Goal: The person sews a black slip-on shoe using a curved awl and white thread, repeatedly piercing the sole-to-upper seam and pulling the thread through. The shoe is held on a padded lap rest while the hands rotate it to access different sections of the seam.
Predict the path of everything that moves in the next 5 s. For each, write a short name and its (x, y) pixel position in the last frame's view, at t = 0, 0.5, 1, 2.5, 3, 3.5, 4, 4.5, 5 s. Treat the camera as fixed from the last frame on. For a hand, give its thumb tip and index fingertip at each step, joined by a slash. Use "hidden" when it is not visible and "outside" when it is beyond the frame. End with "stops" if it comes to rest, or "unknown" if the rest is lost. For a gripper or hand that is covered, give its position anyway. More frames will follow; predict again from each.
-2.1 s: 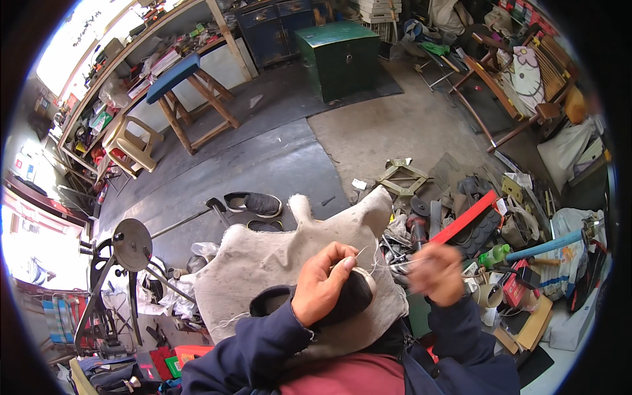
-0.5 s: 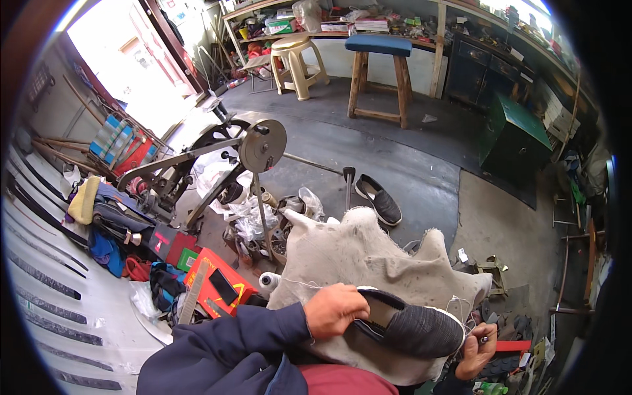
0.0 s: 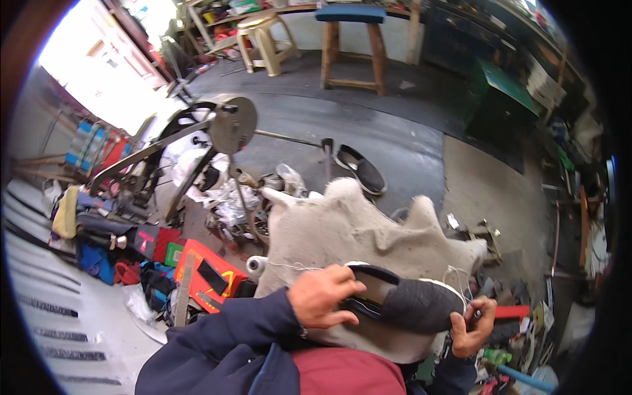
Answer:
black slip-on shoe: (405, 301) (403, 298) (397, 299) (400, 297) (402, 295) (416, 301) (420, 302) (410, 298) (408, 295)
curved awl: (475, 314) (475, 312) (470, 317) (449, 320) (453, 316) (477, 322) (446, 335) (448, 332) (449, 330)
white thread: (455, 277) (357, 271) (305, 264) (336, 291) (374, 288) (402, 283) (404, 288) (389, 283) (388, 280)
left hand: (353, 307)/(356, 292) (328, 248)/(334, 263) (201, 191)/(208, 205) (310, 247)/(306, 263) (364, 272)/(353, 277) (436, 328)/(457, 291) (439, 324)/(455, 292) (435, 326)/(451, 296) (435, 325)/(452, 296)
right hand: (452, 314)/(474, 306) (453, 314)/(474, 304) (443, 314)/(469, 307) (424, 311)/(443, 324) (431, 309)/(447, 319) (476, 320)/(480, 311) (440, 343)/(448, 320) (448, 342)/(446, 321) (450, 341)/(443, 323)

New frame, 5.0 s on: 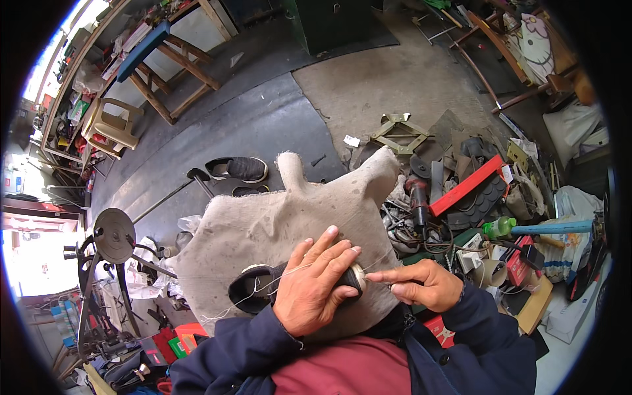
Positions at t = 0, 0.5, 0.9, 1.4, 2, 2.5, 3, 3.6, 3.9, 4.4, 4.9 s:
curved awl: (384, 282) (385, 276) (382, 271) (379, 266) (387, 270) (386, 271) (382, 267) (387, 257) (392, 256) (395, 248) (398, 250)
white thread: (260, 289) (260, 290) (263, 289) (264, 284) (263, 285) (263, 284) (266, 288) (230, 294) (232, 292) (208, 314) (276, 294)
left hand: (358, 291)/(356, 249) (354, 287)/(361, 249) (359, 283)/(363, 247) (357, 278)/(361, 244) (359, 281)/(364, 245) (361, 281)/(365, 245) (362, 279)/(368, 246) (311, 281)/(303, 269) (175, 293)/(180, 305) (275, 301)/(272, 295) (263, 285)/(272, 292)
right hand: (394, 292)/(371, 280) (392, 282)/(371, 276) (387, 278)/(371, 273) (383, 273)/(365, 268) (394, 277)/(370, 267) (394, 278)/(374, 270) (382, 273)/(372, 270) (384, 265)/(381, 262) (390, 262)/(386, 259) (392, 257)/(389, 253) (393, 256)/(392, 252)

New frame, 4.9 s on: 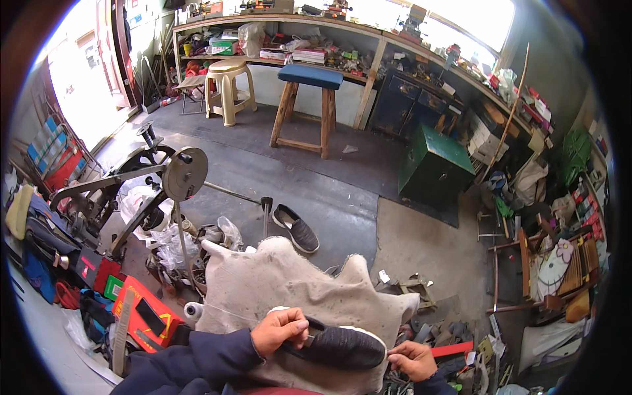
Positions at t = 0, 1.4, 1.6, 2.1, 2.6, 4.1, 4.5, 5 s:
black slip-on shoe: (334, 345) (330, 339) (331, 337) (328, 333) (325, 333) (347, 331) stops
curved awl: (395, 356) (397, 354) (400, 347) (422, 345) (420, 353) (386, 369) (385, 361) (443, 363)
white thread: (308, 338) (241, 318) (241, 318) (400, 339) (399, 348) (388, 341) stops
left hand: (305, 326)/(304, 334) (354, 319)/(363, 337) (349, 315)/(362, 333) (342, 313)/(356, 329) (332, 312)/(346, 327) (379, 340)/(382, 337) (380, 334)/(378, 333) (381, 329)/(377, 329)
right hand: (390, 358)/(389, 356) (385, 357)/(391, 354) (383, 355)/(397, 344) (424, 352)/(422, 334) (441, 348)/(429, 360) (382, 370)/(378, 364) (382, 360)/(378, 355) (462, 351)/(452, 342)

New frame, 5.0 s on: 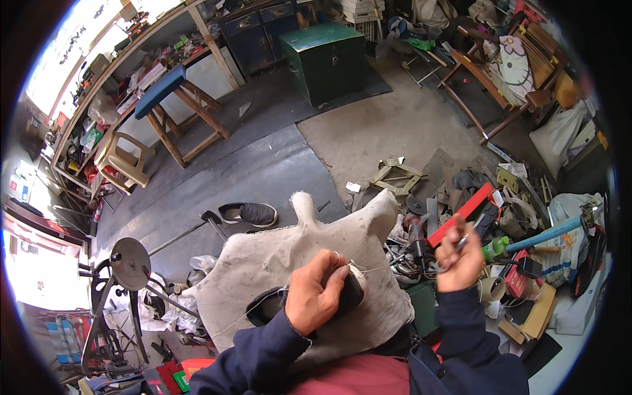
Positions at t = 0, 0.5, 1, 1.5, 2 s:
curved awl: (456, 249) (402, 267) (384, 274) (379, 278) (371, 286)
white thread: (370, 269) (371, 269) (361, 269) (241, 314) (250, 340)
left hand: (346, 268)/(342, 271) (351, 269)/(349, 264) (346, 264)/(346, 261) (166, 302)/(173, 297) (172, 333)/(180, 333)
right hand: (469, 222)/(450, 219) (403, 262)/(396, 271) (354, 290)/(380, 281) (348, 286)/(375, 287) (342, 289)/(370, 289)

